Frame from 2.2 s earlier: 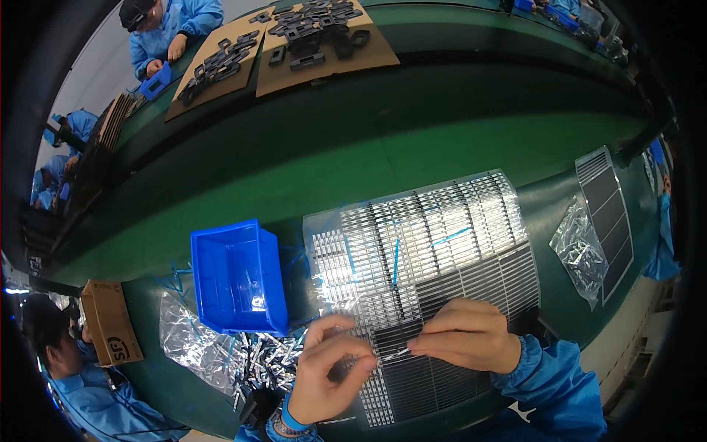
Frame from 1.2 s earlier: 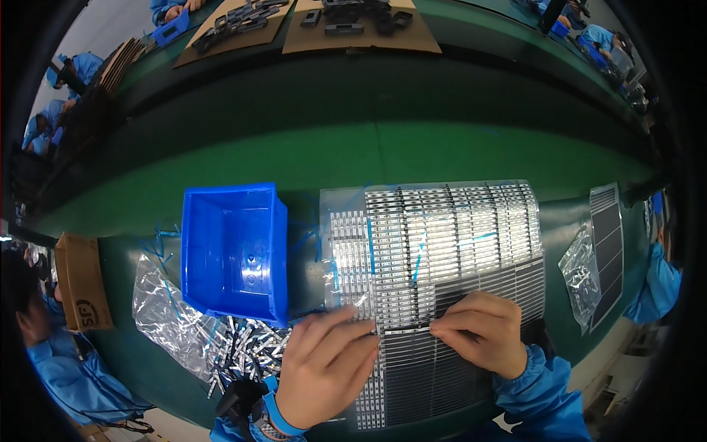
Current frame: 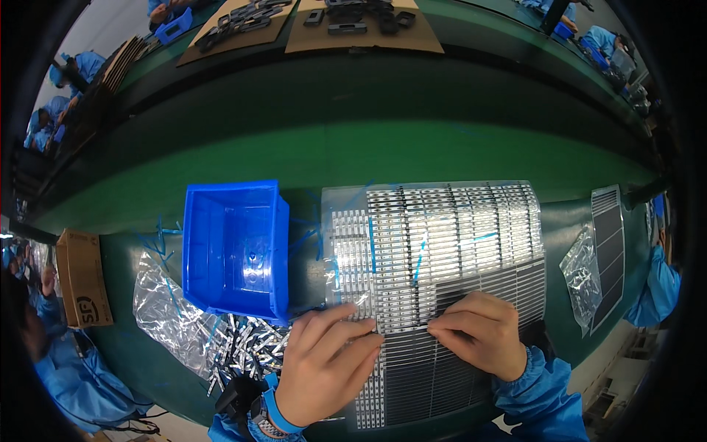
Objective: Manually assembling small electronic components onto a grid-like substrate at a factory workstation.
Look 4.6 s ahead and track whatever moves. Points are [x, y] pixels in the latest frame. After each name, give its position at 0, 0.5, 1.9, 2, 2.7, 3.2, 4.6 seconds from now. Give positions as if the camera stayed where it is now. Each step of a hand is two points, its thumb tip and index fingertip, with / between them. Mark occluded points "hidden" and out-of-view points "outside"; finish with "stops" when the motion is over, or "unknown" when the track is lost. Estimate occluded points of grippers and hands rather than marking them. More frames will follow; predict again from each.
thin silver metal strip: hidden hidden hidden hidden hidden [255, 365] [401, 337]
left hand: [373, 354]/[380, 341] [368, 356]/[391, 334] [353, 350]/[401, 327] [352, 349]/[400, 327] [280, 346]/[273, 336] [270, 345]/[268, 345] [389, 350]/[385, 347]
right hand: [432, 334]/[435, 324] [430, 333]/[433, 324] [419, 321]/[425, 302] [417, 322]/[424, 302] [428, 315]/[433, 304] [427, 319]/[431, 308] [414, 357]/[418, 338]

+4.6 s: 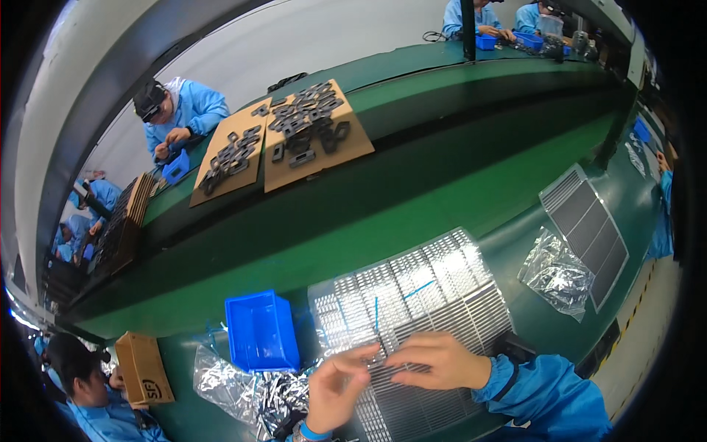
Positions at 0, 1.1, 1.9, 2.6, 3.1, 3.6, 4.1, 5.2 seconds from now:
thin silver metal strip: [377, 362] [396, 380] [387, 366] [391, 363] [401, 365] stops
left hand: [371, 374]/[366, 371] [398, 382]/[393, 376] [368, 377]/[369, 378] [262, 407]/[259, 407] [351, 378]/[351, 365] [372, 390]/[373, 378] [374, 387]/[377, 373] [377, 389]/[379, 375]
right hand: [392, 376]/[390, 361] [405, 383]/[405, 378] [404, 363]/[400, 357] [409, 358]/[411, 349] [421, 361]/[420, 354] [430, 365]/[430, 358] stops

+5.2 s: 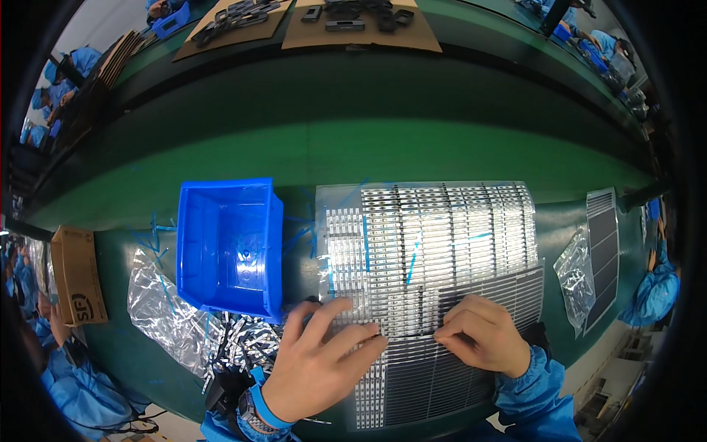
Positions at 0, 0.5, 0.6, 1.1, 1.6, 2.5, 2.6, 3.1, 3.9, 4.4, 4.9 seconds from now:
thin silver metal strip: [317, 421] [317, 421] [317, 421] [317, 421] [317, 421] [317, 421] [317, 421] [314, 416] [423, 361] [425, 349] [425, 359]
left hand: [373, 361]/[381, 344] [366, 363]/[387, 347] [364, 362]/[386, 347] [362, 357]/[396, 342] [370, 350]/[410, 337] [326, 374]/[351, 360] [298, 375]/[312, 366] [302, 417]/[304, 412] [397, 369]/[403, 362] [416, 354]/[412, 349] [418, 361]/[415, 357]
right hand: [438, 341]/[443, 335] [436, 340]/[442, 334] [436, 340]/[442, 334] [432, 341]/[435, 335] [431, 341]/[440, 333] [434, 328]/[440, 314] [434, 326]/[439, 314] [434, 322]/[439, 312] [426, 363]/[433, 348] [428, 353]/[432, 343] [429, 362]/[428, 353]

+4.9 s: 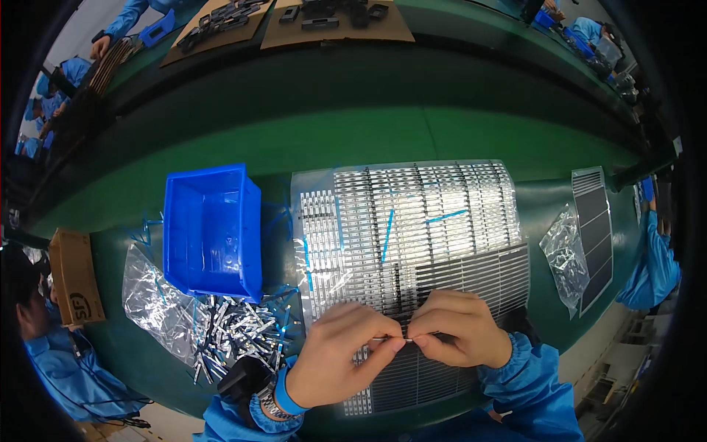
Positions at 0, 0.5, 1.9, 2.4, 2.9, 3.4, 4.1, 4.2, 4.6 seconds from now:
thin silver metal strip: [405, 339] [414, 348] [404, 324] [409, 339] [405, 330] stops
left hand: [400, 342]/[395, 337] [405, 371]/[403, 363] [332, 338]/[343, 317] [370, 357]/[372, 346] [370, 358]/[372, 344] [372, 357]/[374, 339] unknown
right hand: [412, 343]/[409, 334] [413, 347]/[413, 338] [431, 322]/[435, 313] [435, 334]/[439, 324] [430, 333]/[436, 324] stops

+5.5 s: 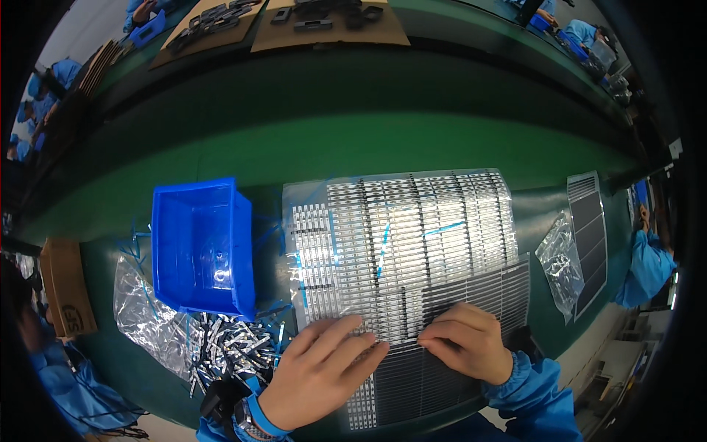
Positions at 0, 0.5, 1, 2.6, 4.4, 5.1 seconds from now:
left hand: [363, 369]/[382, 350] [367, 368]/[391, 346] [375, 367]/[400, 345] [314, 420]/[290, 392] [310, 418]/[290, 394] [309, 416]/[293, 395]
right hand: [419, 346]/[423, 336] [419, 345]/[422, 336] [418, 345]/[421, 335] [424, 327]/[428, 319] unknown

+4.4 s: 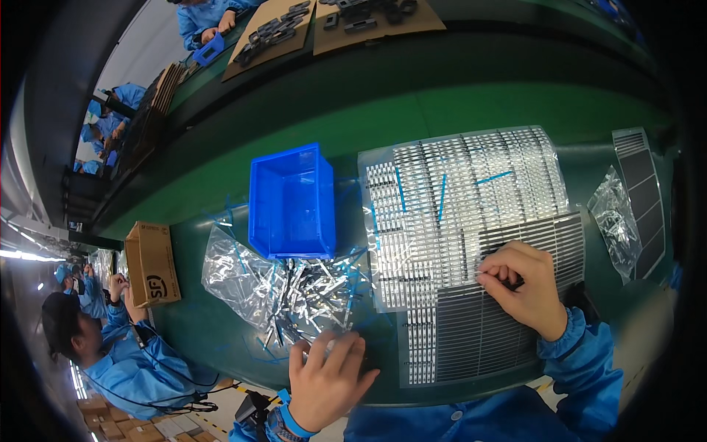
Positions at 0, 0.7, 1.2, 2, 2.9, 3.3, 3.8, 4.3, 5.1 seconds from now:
thin silver metal strip: hidden hidden hidden [361, 348] [454, 288] [454, 290] [451, 287] [448, 294] [430, 280]
left hand: [372, 374]/[358, 345] [371, 371]/[360, 345] [364, 361]/[358, 335] [366, 359]/[356, 352] [445, 310]/[428, 309] [453, 303]/[445, 276] [443, 296]/[441, 290] [441, 299]/[438, 293] [430, 301]/[424, 298]

